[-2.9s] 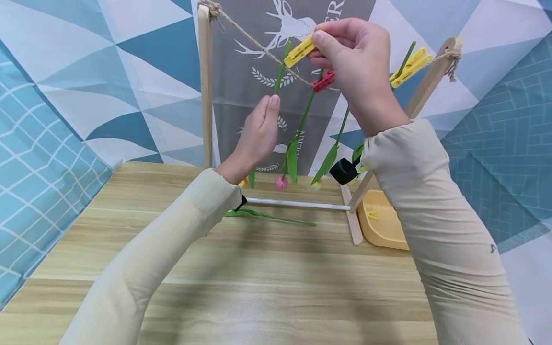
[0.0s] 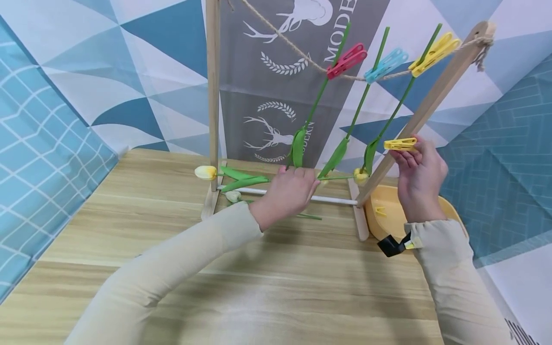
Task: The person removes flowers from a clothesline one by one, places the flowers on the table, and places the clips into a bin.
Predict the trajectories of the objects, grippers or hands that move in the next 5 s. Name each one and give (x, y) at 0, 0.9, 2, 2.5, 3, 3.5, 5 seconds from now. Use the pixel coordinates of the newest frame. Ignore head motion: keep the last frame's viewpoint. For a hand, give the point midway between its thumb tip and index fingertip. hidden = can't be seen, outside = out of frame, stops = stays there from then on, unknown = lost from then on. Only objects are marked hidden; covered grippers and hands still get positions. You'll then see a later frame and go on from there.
yellow clothespin: (400, 145) (406, 173) (409, 196) (408, 201) (409, 203) (407, 203) (402, 203)
yellow tulip: (269, 179) (269, 198) (273, 208) (275, 212) stops
left hand: (307, 184) (303, 205) (304, 217) (305, 220) (304, 223) stops
right hand: (412, 134) (421, 167) (420, 194) (421, 198) (421, 202) (420, 204) (414, 204)

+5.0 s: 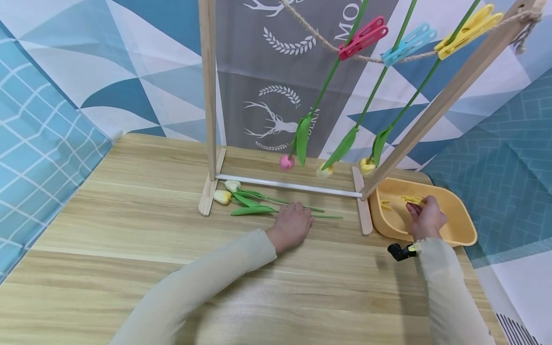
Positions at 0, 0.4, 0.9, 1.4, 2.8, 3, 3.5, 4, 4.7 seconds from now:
yellow clothespin: (413, 200) (400, 203) (398, 204) (396, 204) (403, 213) stops
left hand: (305, 220) (305, 220) (305, 221) (301, 220) (294, 209) (289, 203) (273, 189) (265, 178) (260, 165)
right hand: (424, 199) (413, 200) (407, 202) (404, 203) (413, 190) (408, 184) (388, 176) (374, 174) (361, 165)

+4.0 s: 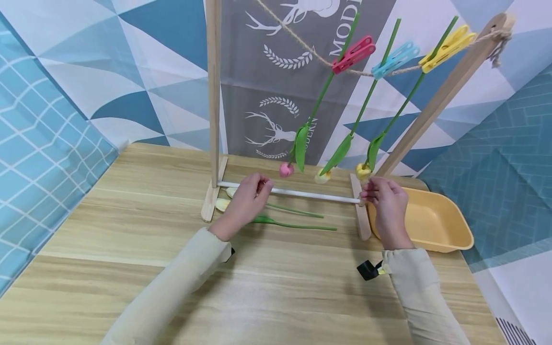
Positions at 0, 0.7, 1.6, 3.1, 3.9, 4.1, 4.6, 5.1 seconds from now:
left hand: (266, 184) (261, 171) (265, 154) (284, 126) (296, 113) (301, 109) (312, 102) (316, 100)
right hand: (369, 178) (356, 170) (345, 150) (356, 104) (362, 79) (370, 69) (380, 52) (382, 38)

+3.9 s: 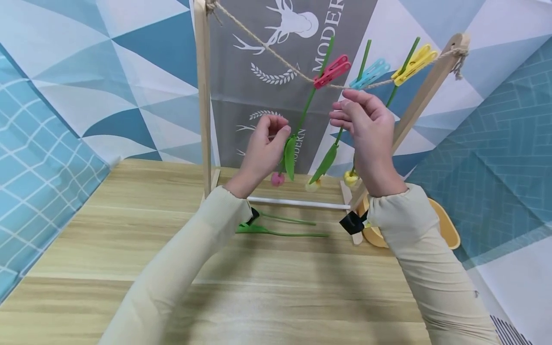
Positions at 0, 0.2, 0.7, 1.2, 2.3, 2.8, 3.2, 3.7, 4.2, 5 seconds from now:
left hand: (283, 124) (287, 121) (297, 114) (300, 112) (304, 114) (308, 114) (310, 113) (311, 110) stops
right hand: (340, 93) (345, 84) (353, 69) (354, 57) (340, 53) (340, 54) (340, 56) (340, 57) stops

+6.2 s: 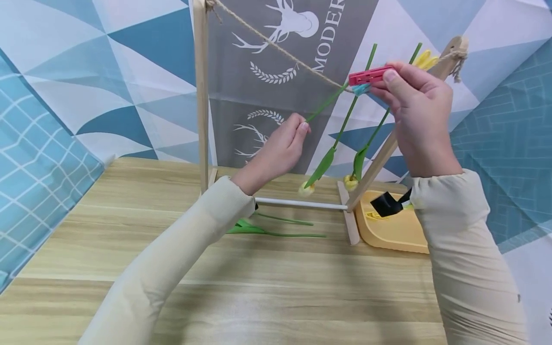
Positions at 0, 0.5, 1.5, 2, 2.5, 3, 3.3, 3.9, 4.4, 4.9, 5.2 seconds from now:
pink tulip: (292, 132) (278, 156) (269, 187) (265, 202) (263, 213) (262, 223) (259, 228) (260, 231) stops
red clothespin: (369, 77) (381, 102) (400, 152) (401, 167) (407, 182) (409, 198) (410, 206) (410, 211) (407, 214) (403, 217) (400, 217)
left hand: (304, 128) (307, 151) (297, 190) (291, 204) (287, 217) (285, 227) (284, 231) (282, 237) (282, 242) stops
right hand: (382, 64) (395, 92) (411, 145) (411, 160) (416, 176) (418, 193) (417, 200) (417, 206) (414, 210) (410, 213) (406, 212)

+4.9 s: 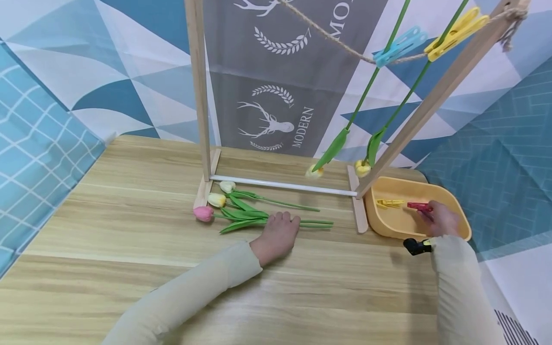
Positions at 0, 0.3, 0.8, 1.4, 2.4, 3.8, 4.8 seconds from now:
pink tulip: (265, 222) (264, 222) (264, 225) (262, 225) (259, 229) (241, 228) (241, 228)
left hand: (286, 232) (287, 232) (287, 231) (286, 230) (285, 229) (280, 221) (270, 189)

